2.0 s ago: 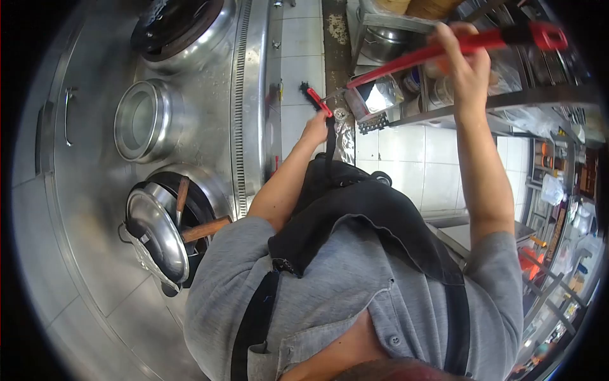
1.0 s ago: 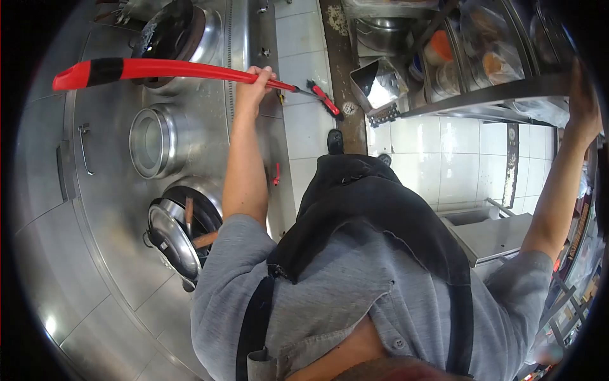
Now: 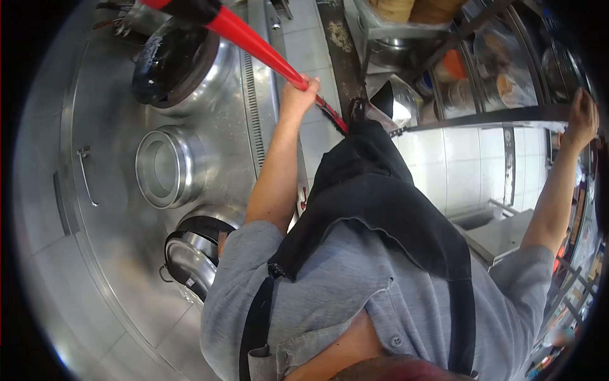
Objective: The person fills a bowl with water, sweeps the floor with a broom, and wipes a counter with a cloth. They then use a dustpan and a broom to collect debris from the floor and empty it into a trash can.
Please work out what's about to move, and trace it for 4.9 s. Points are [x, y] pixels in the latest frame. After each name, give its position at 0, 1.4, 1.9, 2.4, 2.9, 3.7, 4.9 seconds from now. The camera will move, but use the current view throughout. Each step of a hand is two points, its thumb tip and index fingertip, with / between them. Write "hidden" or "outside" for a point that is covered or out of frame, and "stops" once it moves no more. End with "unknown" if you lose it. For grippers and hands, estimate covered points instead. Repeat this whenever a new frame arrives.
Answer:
red-handled broom: [281, 67] [402, 26] [427, 22] [413, 139] hidden hidden hidden
left hand: [317, 80]/[314, 89] [403, 50]/[392, 46] [421, 48]/[417, 39] [417, 132]/[413, 124] [496, 160]/[495, 156] [546, 198]/[545, 196] [551, 132]/[549, 130]

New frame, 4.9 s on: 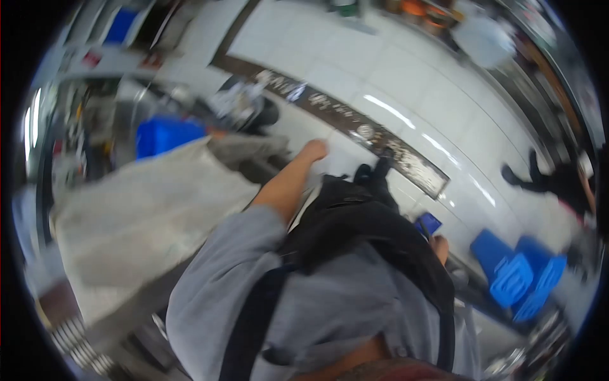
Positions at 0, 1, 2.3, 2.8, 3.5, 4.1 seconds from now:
blue long-handled dustpan: [427, 225] [427, 225] [431, 229] [452, 202] [484, 236] [485, 250]
left hand: [324, 151]/[320, 154] [401, 79]/[397, 73] [447, 250]/[448, 251] [490, 255]/[491, 249] [529, 266]/[533, 270] [523, 295]/[525, 299]
right hand: [431, 236]/[433, 239] [435, 252]/[433, 252] [371, 272]/[365, 268] [389, 258]/[385, 256] [459, 343]/[451, 347] [448, 340]/[441, 340]

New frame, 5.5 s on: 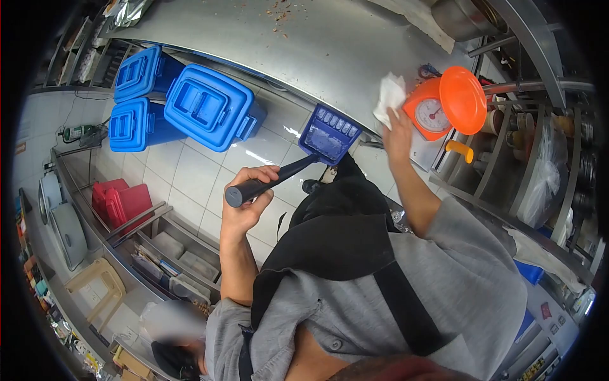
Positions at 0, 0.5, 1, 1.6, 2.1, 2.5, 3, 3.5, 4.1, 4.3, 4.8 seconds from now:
blue long-handled dustpan: [328, 137] [323, 131] [341, 130] [330, 122] [310, 123] [311, 132] [330, 131] [325, 128] [310, 122] [298, 125] [252, 95]
white wiping cloth: [390, 97] [367, 79] [361, 65] [365, 76] [365, 76] [360, 68] [424, 33] [401, 71] [385, 88] [397, 102] [305, 44]
orange kitchen scale: [445, 105] [454, 104] [461, 121] stops
blue-handled scissors: [428, 72] [428, 72] [428, 72] [447, 82] [456, 82] stops
left hand: [270, 192]/[268, 180] [269, 190]/[265, 177] [280, 184]/[277, 169] [279, 182]/[276, 169] [272, 181]/[269, 169] [280, 173]/[281, 161] [297, 170]/[299, 157] [287, 179]/[293, 167] [241, 217]/[234, 208] [218, 225]/[205, 216] [166, 221]/[146, 210]
right hand: [386, 125]/[389, 110] [409, 104]/[413, 102] [357, 91]/[365, 71] [432, 77]/[430, 80] [432, 61]/[443, 60] [371, 76]/[377, 68] [430, 53]/[429, 45] [407, 92]/[404, 82] [398, 110]/[395, 98] [393, 121]/[391, 111] [325, 58]/[320, 48]

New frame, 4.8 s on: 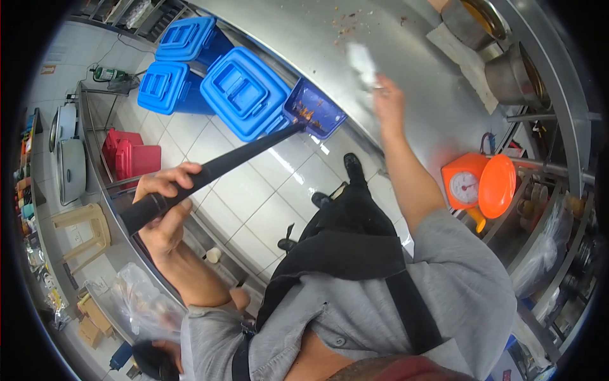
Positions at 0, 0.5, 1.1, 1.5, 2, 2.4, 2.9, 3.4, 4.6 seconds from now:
blue long-handled dustpan: [312, 111] [309, 56] [294, 39] [285, 35] [283, 35] [268, 37] [237, 51] [231, 50] [365, 191]
white wiping cloth: [363, 67] [367, 1] outside outside [333, 25] [310, 42] [316, 37] outside [424, 156]
left hand: [189, 206]/[172, 192] [185, 139]/[166, 128] [179, 110]/[160, 106] [191, 99]/[175, 94] [187, 111]/[173, 100] [168, 123]/[152, 114] [153, 154]/[137, 146] [158, 157]/[143, 152] [253, 224]/[248, 215]
right hand: [378, 88]/[377, 76] [378, 11]/[372, 7] outside outside [355, 24]/[344, 23] [333, 48]/[321, 45] [330, 44]/[319, 39] outside [425, 180]/[422, 171]

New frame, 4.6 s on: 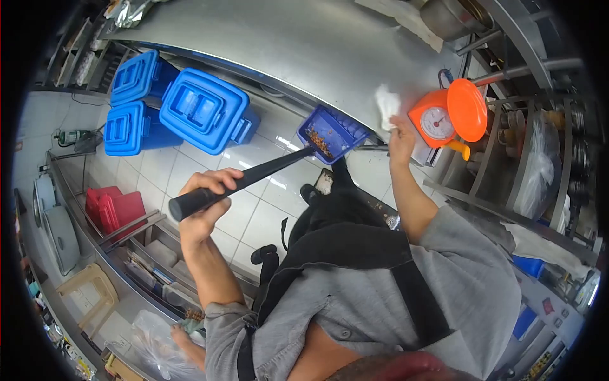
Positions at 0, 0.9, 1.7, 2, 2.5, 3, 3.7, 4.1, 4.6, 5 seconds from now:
blue long-handled dustpan: [329, 136] [322, 100] [404, 181] [441, 230] [507, 296] [497, 281] [489, 296] [456, 277] [452, 278] [461, 292]
white wiping cloth: [386, 106] [333, 34] [339, 159] [370, 176] [464, 263] [481, 263] [456, 262] stops
left hand: [229, 207]/[219, 194] [229, 188]/[217, 174] [287, 233]/[290, 225] [361, 263]/[371, 258] [496, 284]/[503, 280] [467, 262]/[475, 256] [438, 237]/[441, 233] [426, 234]/[426, 229] [446, 242]/[444, 239] [456, 239]/[453, 236]
right hand: [395, 127]/[389, 120] [355, 39]/[347, 37] [383, 175]/[377, 168] [402, 210]/[404, 202] [460, 288]/[453, 285] [477, 276]/[477, 282] [470, 287]/[469, 287] [444, 282]/[441, 280] [439, 285]/[437, 285] [447, 300]/[445, 299]

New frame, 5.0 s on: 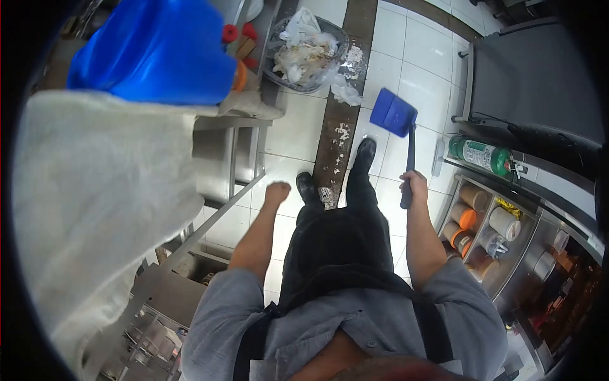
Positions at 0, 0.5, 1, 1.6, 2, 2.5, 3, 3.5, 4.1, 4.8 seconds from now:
blue long-handled dustpan: [394, 114] [396, 71] [404, 86] [413, 83] [390, 126] [246, 288] [141, 284] [111, 263] [106, 232] [104, 211]
white wiping cloth: [345, 90] [345, 90] [346, 88] [345, 64] [305, 50] [305, 50] hidden hidden hidden hidden
left hand: [290, 187]/[288, 188] [346, 106]/[342, 108] [345, 97]/[342, 98] [347, 61]/[337, 64] [338, 236]/[330, 235] [280, 318]/[282, 313] [200, 322]/[204, 318] [123, 307]/[126, 303] [105, 273]/[108, 272] [119, 270]/[122, 270]
right hand: [405, 175]/[404, 176] [421, 134]/[420, 131] [430, 149]/[430, 147] [461, 164]/[456, 157] [444, 190]/[442, 187] [292, 278]/[299, 276] [152, 275]/[157, 272] [110, 252]/[113, 250] [102, 221]/[105, 220] [100, 201]/[104, 199]

